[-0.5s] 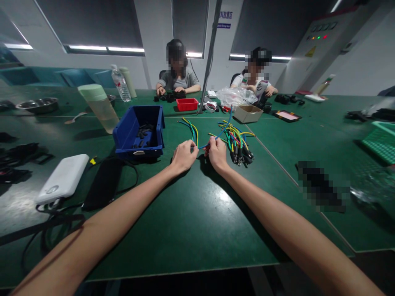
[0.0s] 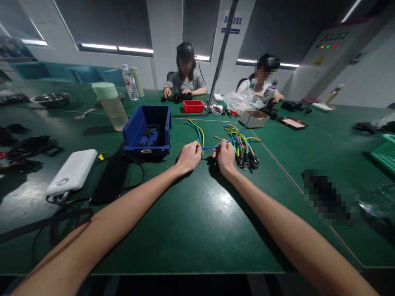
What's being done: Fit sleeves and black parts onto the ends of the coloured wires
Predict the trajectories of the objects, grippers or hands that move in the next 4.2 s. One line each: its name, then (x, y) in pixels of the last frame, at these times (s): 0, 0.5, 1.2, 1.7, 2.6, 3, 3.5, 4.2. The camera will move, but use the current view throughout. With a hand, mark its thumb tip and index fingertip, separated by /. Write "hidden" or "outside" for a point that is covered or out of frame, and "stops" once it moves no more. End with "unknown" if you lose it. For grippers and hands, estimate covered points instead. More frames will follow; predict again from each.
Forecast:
left hand: (200, 147)/(201, 151) (201, 148)/(203, 150) (201, 151)/(204, 151) (202, 153)/(206, 149) (202, 152)/(206, 147) (204, 152)/(207, 148) (206, 152)/(210, 147) (208, 152)/(212, 149)

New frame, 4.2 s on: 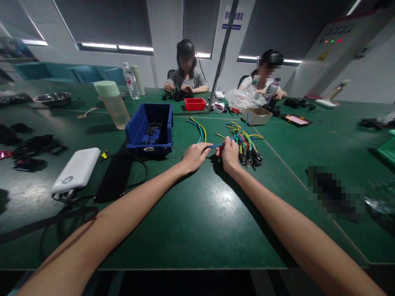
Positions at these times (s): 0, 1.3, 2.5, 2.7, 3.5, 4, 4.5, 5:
blue wire with ring terminal: (233, 138) (229, 133) (233, 133) (233, 133) (234, 131) (237, 130) (233, 130) (233, 126)
left hand: (211, 150)/(214, 146) (210, 148)/(209, 148) (201, 149)/(211, 145) (202, 148)/(211, 145) (203, 148)/(210, 145) stops
right hand: (228, 136)/(223, 143) (213, 140)/(212, 145) (213, 140)/(212, 143) (213, 141)/(212, 143) (208, 143)/(209, 144) stops

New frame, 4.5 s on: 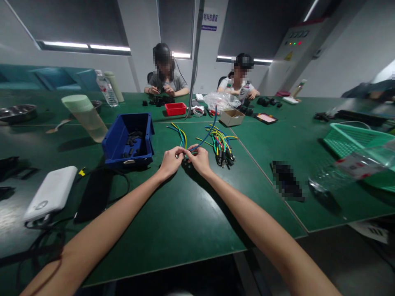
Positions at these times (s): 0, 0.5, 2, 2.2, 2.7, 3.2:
blue wire with ring terminal: (207, 136) (207, 133) (202, 132) (199, 134) (200, 131) (213, 134)
small black sleeve: hidden hidden (189, 151) (188, 153) (190, 153) (210, 156)
left hand: (183, 155)/(187, 153) (183, 153)/(187, 152) (181, 151)/(184, 150) (178, 151)/(184, 145) (181, 153)/(183, 151) (180, 155)/(182, 152)
right hand: (186, 150)/(188, 151) (186, 148)/(187, 150) (190, 146)/(197, 138) (189, 147)/(195, 138) (190, 145)/(196, 138) (208, 150)/(211, 144)

